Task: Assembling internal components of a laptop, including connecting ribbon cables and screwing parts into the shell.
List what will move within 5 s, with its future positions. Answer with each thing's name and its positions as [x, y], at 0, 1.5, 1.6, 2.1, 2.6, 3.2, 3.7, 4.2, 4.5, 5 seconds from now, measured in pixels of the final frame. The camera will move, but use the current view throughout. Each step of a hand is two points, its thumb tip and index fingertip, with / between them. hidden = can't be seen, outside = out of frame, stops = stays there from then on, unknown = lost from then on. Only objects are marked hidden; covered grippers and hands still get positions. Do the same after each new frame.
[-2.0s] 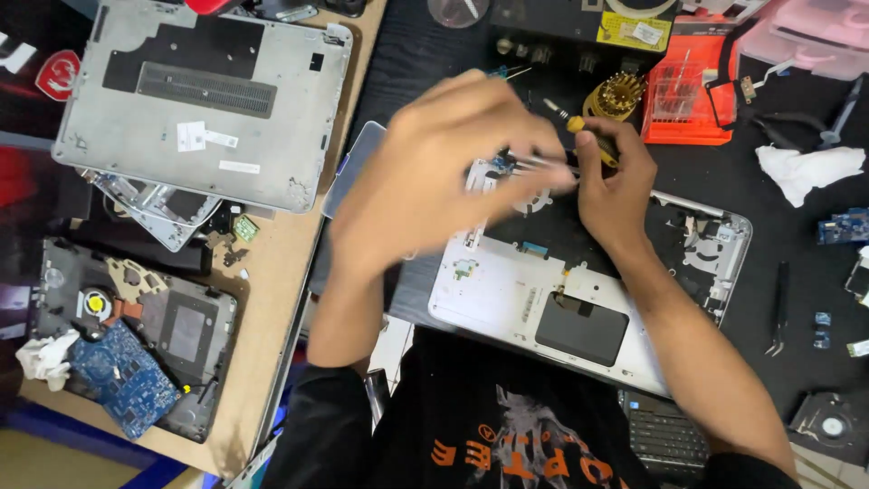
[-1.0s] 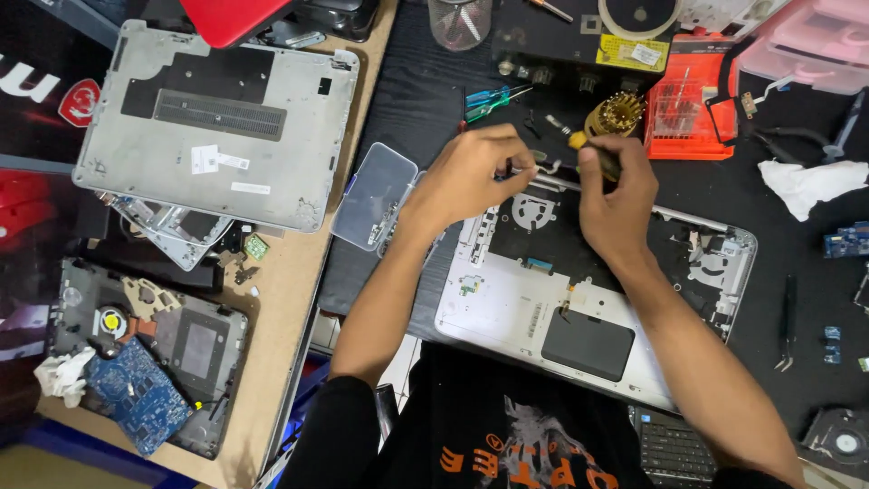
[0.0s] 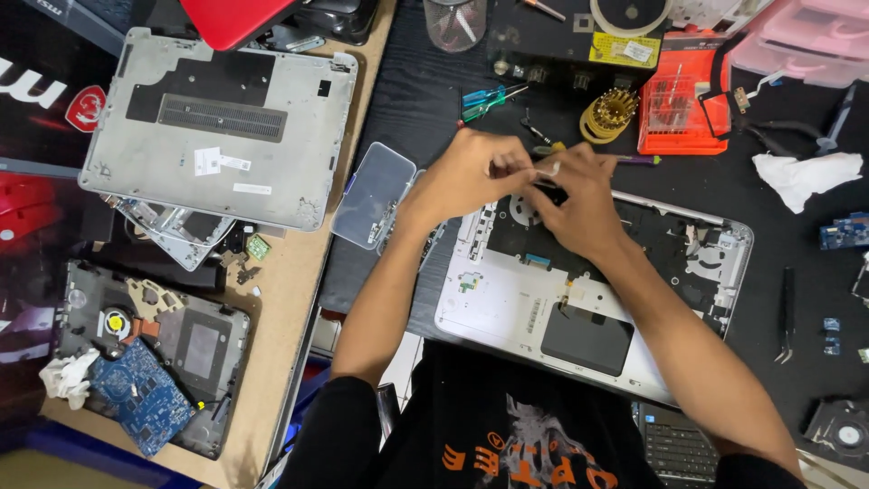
purple toothbrush: [608, 159] [608, 159] [608, 159] [622, 161] [627, 170] [684, 142] [755, 213] [736, 205] [742, 201] [759, 177]
small blue circuit board with white ribbon cable: [523, 170] [528, 172] [523, 166] [540, 163] [541, 177] [567, 174] [674, 191] [668, 195] [673, 191] [666, 174]
left hand: [533, 176]/[528, 173] [513, 190]/[514, 174] [515, 185]/[517, 170] [531, 178]/[540, 166] [537, 181]/[542, 177] [544, 178]/[563, 147] [654, 193]/[679, 158] [644, 214]/[656, 171] [640, 216]/[654, 172] [629, 201]/[641, 166]
right hand: [527, 186]/[527, 179] [543, 171]/[538, 157] [567, 157]/[564, 144] [622, 167]/[620, 151] [613, 170]/[619, 157] [690, 160]/[705, 151] [675, 182]/[664, 185] [661, 181]/[651, 194] [664, 178]/[653, 196] [744, 185]/[700, 170]

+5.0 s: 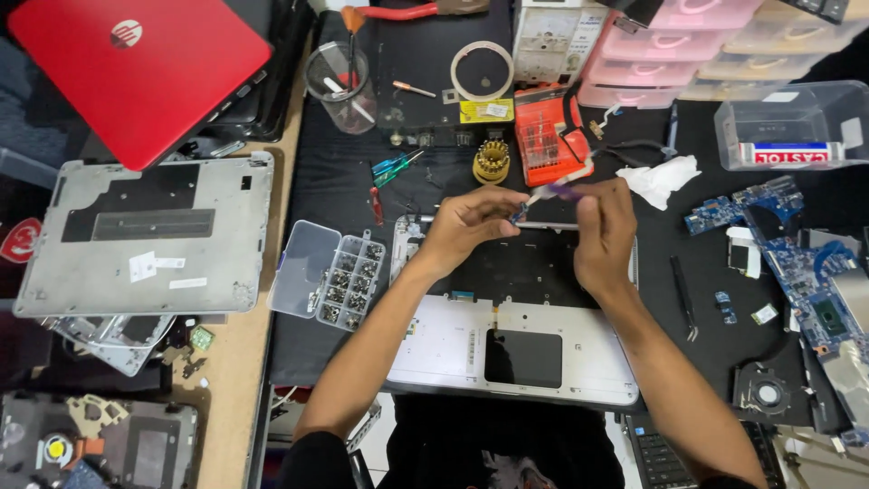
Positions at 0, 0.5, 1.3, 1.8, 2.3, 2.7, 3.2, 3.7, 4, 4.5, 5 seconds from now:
purple toothbrush: [577, 193] [560, 208] [568, 198] [554, 204] [542, 217] [559, 206] [545, 214] [566, 196] [575, 197] [554, 211] [544, 222]
small blue circuit board with white ribbon cable: [530, 202] [526, 206] [520, 196] [516, 197] [519, 197] [514, 203] [517, 194] [510, 196] [517, 202] stops
left hand: [517, 229]/[522, 199] [514, 229]/[521, 199] [504, 220]/[513, 190] [503, 218]/[510, 190] [500, 218]/[509, 192] [500, 219]/[511, 191] [498, 214]/[508, 189] [497, 218]/[508, 192] [503, 225]/[513, 197] stops
right hand: [592, 200]/[565, 193] [559, 211]/[565, 202] [570, 204]/[574, 201] [561, 207]/[565, 203] [553, 213]/[558, 206] [563, 208]/[567, 201] [550, 212]/[555, 204] [563, 202]/[568, 195] [575, 202]/[580, 196] [558, 211]/[563, 204] [549, 215]/[555, 207]

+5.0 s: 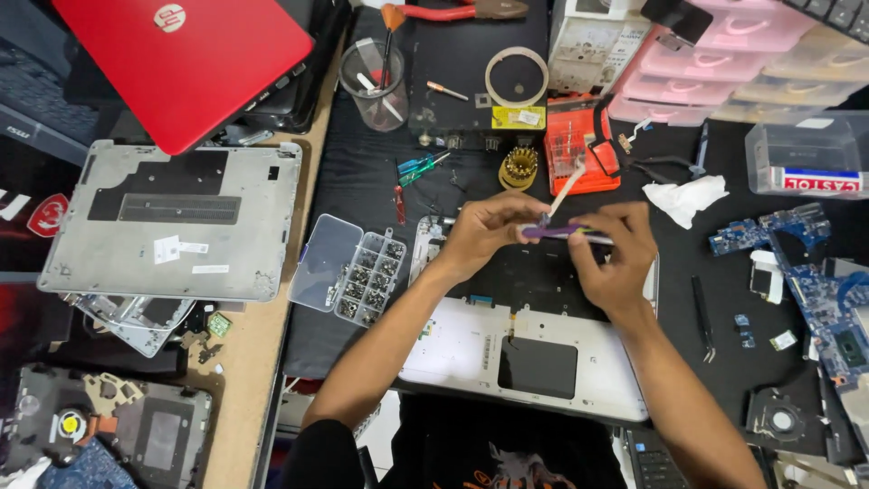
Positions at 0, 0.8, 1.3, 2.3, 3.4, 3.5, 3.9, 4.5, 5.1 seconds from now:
purple toothbrush: [570, 232] [577, 225] [553, 253] [552, 249] [554, 249] [549, 256] [556, 249] [551, 248] [547, 258]
small blue circuit board with white ribbon cable: [549, 215] [535, 258] [533, 271] stops
left hand: [533, 232]/[543, 206] [519, 262]/[529, 251] [505, 261]/[503, 262] stops
right hand: [576, 226]/[582, 218] [580, 221]/[591, 223] [549, 244]/[575, 241] [545, 240]/[576, 238] [544, 244]/[573, 241] [539, 247]/[568, 244] [545, 241]/[576, 240] [543, 243]/[572, 242] [538, 245]/[568, 244]

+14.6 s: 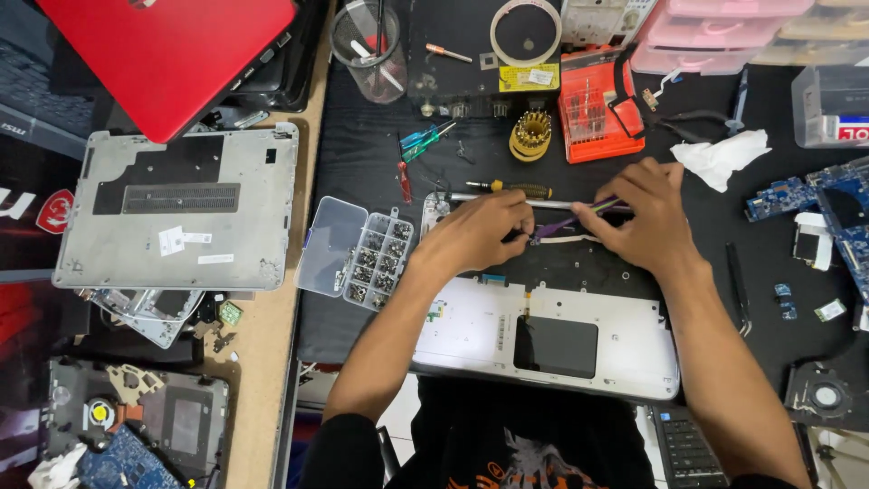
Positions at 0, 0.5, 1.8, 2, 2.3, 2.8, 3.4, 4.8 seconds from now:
purple toothbrush: [576, 216] [566, 231] [584, 207] [601, 197] [608, 188] [631, 198] [594, 247] [571, 226]
small blue circuit board with white ribbon cable: [549, 239] [550, 243] [549, 242] [549, 242] [547, 241] [547, 221] [563, 223] [519, 230]
left hand: [523, 240]/[519, 237] [523, 239]/[518, 236] [523, 241]/[520, 238] [521, 243]/[520, 239] [514, 241]/[520, 238] [520, 232]/[530, 223] [540, 241]/[557, 221] [526, 235]/[524, 231]
right hand: [571, 207]/[600, 210] [564, 213]/[593, 213] [581, 194]/[609, 199] [597, 180]/[621, 190] [613, 170]/[634, 185] [624, 210]/[626, 185] [561, 226]/[573, 223] [558, 234]/[595, 218]

